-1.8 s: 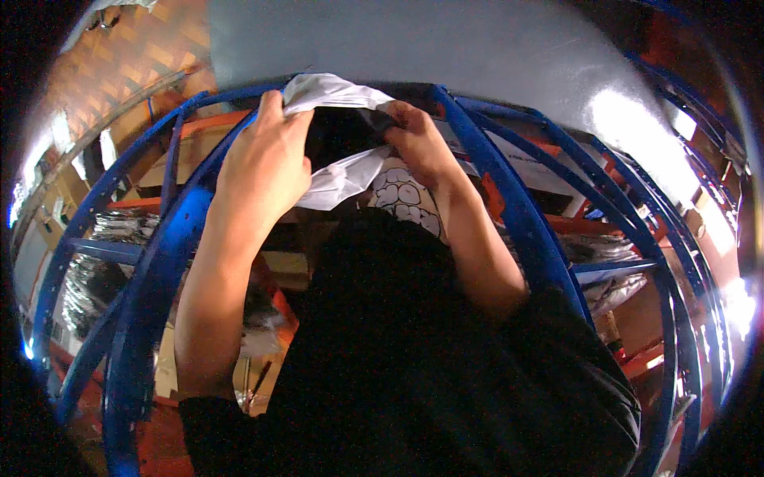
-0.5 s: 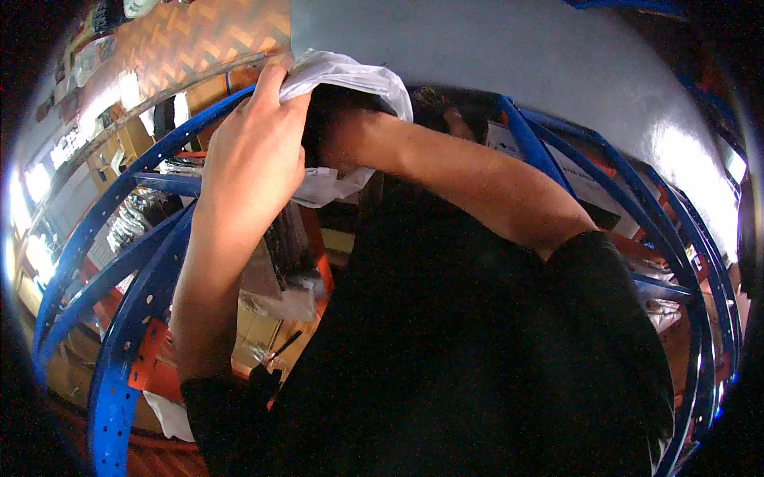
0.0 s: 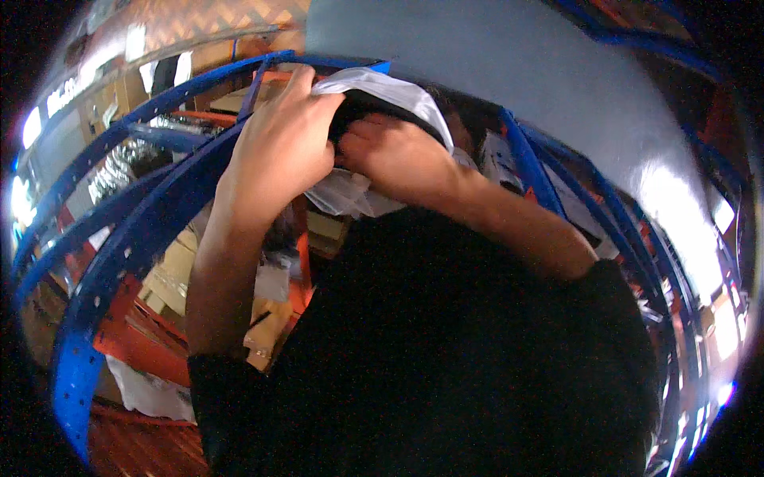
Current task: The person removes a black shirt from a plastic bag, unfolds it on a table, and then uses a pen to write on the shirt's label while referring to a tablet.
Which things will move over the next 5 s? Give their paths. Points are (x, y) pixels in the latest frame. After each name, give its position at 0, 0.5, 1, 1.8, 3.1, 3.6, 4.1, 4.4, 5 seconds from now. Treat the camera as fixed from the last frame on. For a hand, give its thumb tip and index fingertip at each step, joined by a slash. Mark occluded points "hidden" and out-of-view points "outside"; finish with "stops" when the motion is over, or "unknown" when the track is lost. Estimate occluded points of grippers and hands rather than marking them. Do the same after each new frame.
translucent white plastic bag: (382, 91) (360, 38) (444, 32) (214, 53) outside hidden hidden hidden hidden
black T-shirt with white print: (364, 110) (286, 248) (368, 279) (240, 160) hidden hidden hidden hidden hidden
left hand: (309, 138)/(327, 96) (384, 260)/(343, 168) (444, 329)/(429, 262) (280, 181)/(245, 142) unknown
right hand: (356, 167)/(356, 155) (721, 264)/(626, 170) unknown

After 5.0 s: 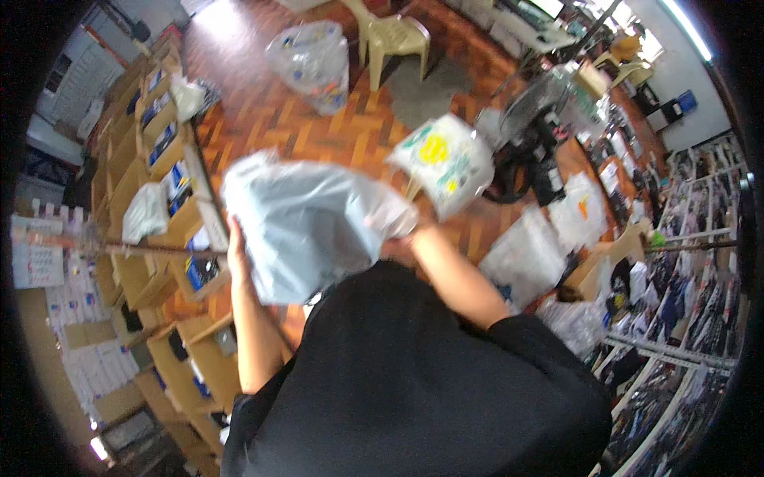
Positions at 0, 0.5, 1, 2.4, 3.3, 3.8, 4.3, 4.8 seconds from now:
translucent white plastic bag: (313, 224) (385, 33) (406, 6) outside (280, 21) (303, 28) (308, 30) hidden
black T-shirt with white print: (313, 233) (381, 26) outside outside stops
left hand: (230, 215)/(257, 206) (338, 4)/(344, 18) outside outside (286, 22)/(276, 21) (318, 31)/(310, 34) (324, 36)/(317, 38) outside
right hand: (362, 224)/(346, 194) (415, 51)/(412, 49) (503, 4)/(502, 9) outside outside outside outside outside

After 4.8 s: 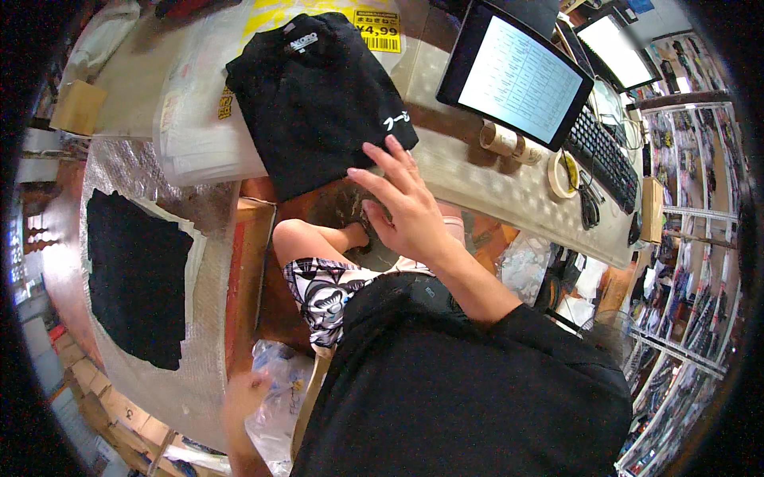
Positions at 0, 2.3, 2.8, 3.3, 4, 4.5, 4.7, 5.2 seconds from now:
black T-shirt with white print: (320, 101) outside (245, 79) hidden hidden hidden hidden (158, 40)
left hand: (269, 387)/(259, 387) (219, 396)/(158, 311) (471, 165)/(475, 146) (212, 114)/(207, 74) unknown

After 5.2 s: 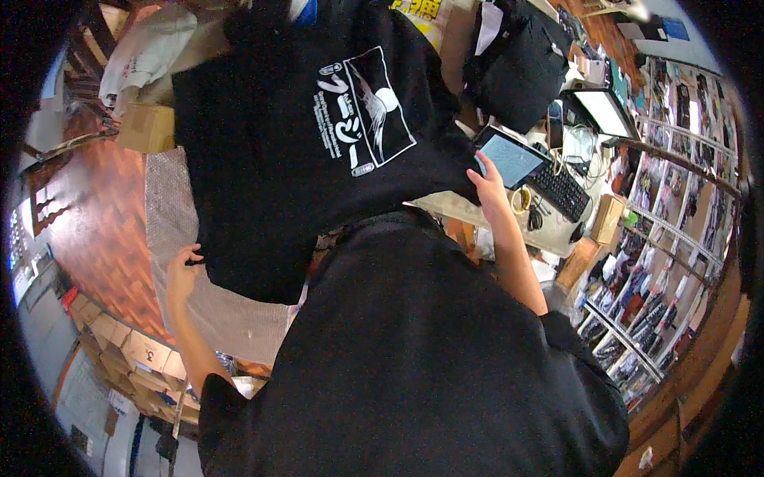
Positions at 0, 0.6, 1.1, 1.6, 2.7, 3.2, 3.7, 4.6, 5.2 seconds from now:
black T-shirt with white print: (322, 131) (318, 113) (309, 116) (282, 69) (301, 110) (318, 110) (301, 102) (289, 135) (339, 126)
left hand: (199, 269)/(197, 262) (197, 185)/(201, 182) (185, 187)/(185, 186) (99, 145)/(95, 143) (181, 161)/(170, 165) (196, 85)/(197, 72) (175, 105)/(169, 100) (190, 168)/(181, 163) (290, 129)/(278, 111)
right hand: (470, 169)/(474, 154) (470, 109)/(469, 97) (458, 120)/(460, 116) (516, 6)/(524, 4) (394, 76)/(386, 56) (406, 148)/(406, 131) (427, 36)/(424, 25) (386, 128)/(383, 100) (303, 128)/(303, 120)

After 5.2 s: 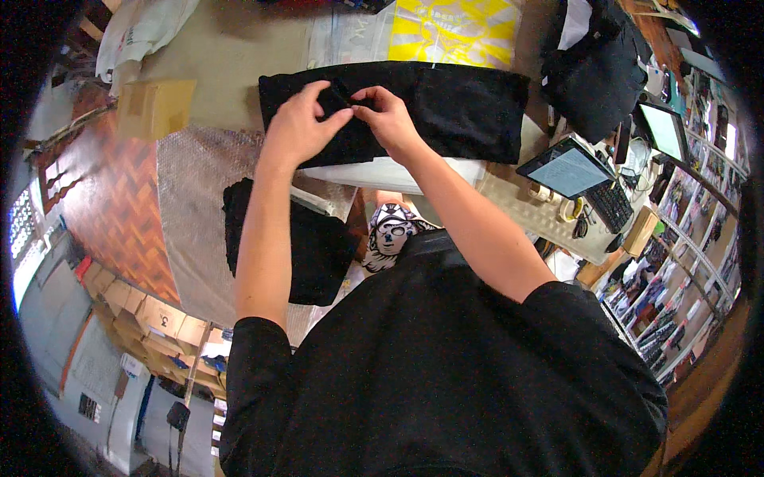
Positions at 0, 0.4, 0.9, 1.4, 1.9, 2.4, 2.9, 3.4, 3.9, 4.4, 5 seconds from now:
black T-shirt with white print: (400, 111) (398, 112) (391, 115) (490, 112) (455, 105) (484, 91) (387, 72) (314, 77) (345, 98) stops
black shirt with white neck label: (304, 248) (304, 248) (304, 248) (304, 248) (304, 248) (304, 248) (304, 248) (304, 248) (302, 245) (271, 263) (495, 200)
left hand: (338, 111)/(321, 86) (297, 127)/(296, 110) (289, 117)/(269, 117) (424, 125)/(414, 112) (403, 106)/(380, 81) (428, 157)/(446, 117) (326, 122)/(346, 90) (316, 93)/(284, 71) (300, 250)/(292, 237) (296, 240)/(286, 222) (527, 165)/(521, 140)
right hand: (353, 109)/(353, 97) (347, 109)/(347, 88) (388, 80)/(392, 72) (517, 160)/(538, 135) (445, 231)/(447, 224) (557, 227)/(560, 225) (473, 197)/(464, 192) (568, 199)/(580, 194) (573, 188)/(597, 185) (595, 218)/(596, 215) (592, 218)/(597, 215)

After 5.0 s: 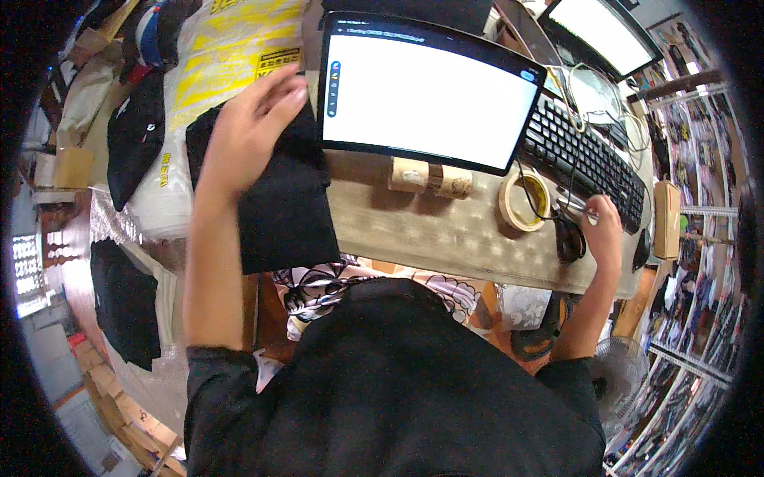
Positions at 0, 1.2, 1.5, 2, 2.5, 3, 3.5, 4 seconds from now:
black shirt with white neck label: (275, 197) (241, 170) stops
silver stylus pen: (578, 203) (562, 171) (548, 173) (538, 173) (568, 171) (590, 178) (595, 223) (632, 315)
black-handled scissors: (568, 235) (568, 235) (568, 235) (568, 235) (568, 235) (568, 235) (568, 235) (565, 262)
left hand: (302, 107)/(296, 87) (361, 81)/(339, 57) (312, 68)/(335, 59) (313, 73)/(331, 68) (284, 79)/(270, 64) (264, 131)/(258, 111) (342, 227)/(333, 201) (517, 219)/(501, 207)
right hand: (588, 216)/(592, 207) (555, 163)/(551, 144) (533, 159)/(529, 151) (543, 167)/(532, 155) (546, 161)/(541, 144) (556, 156)/(544, 149) (590, 231)/(597, 217) (570, 277)/(580, 275)

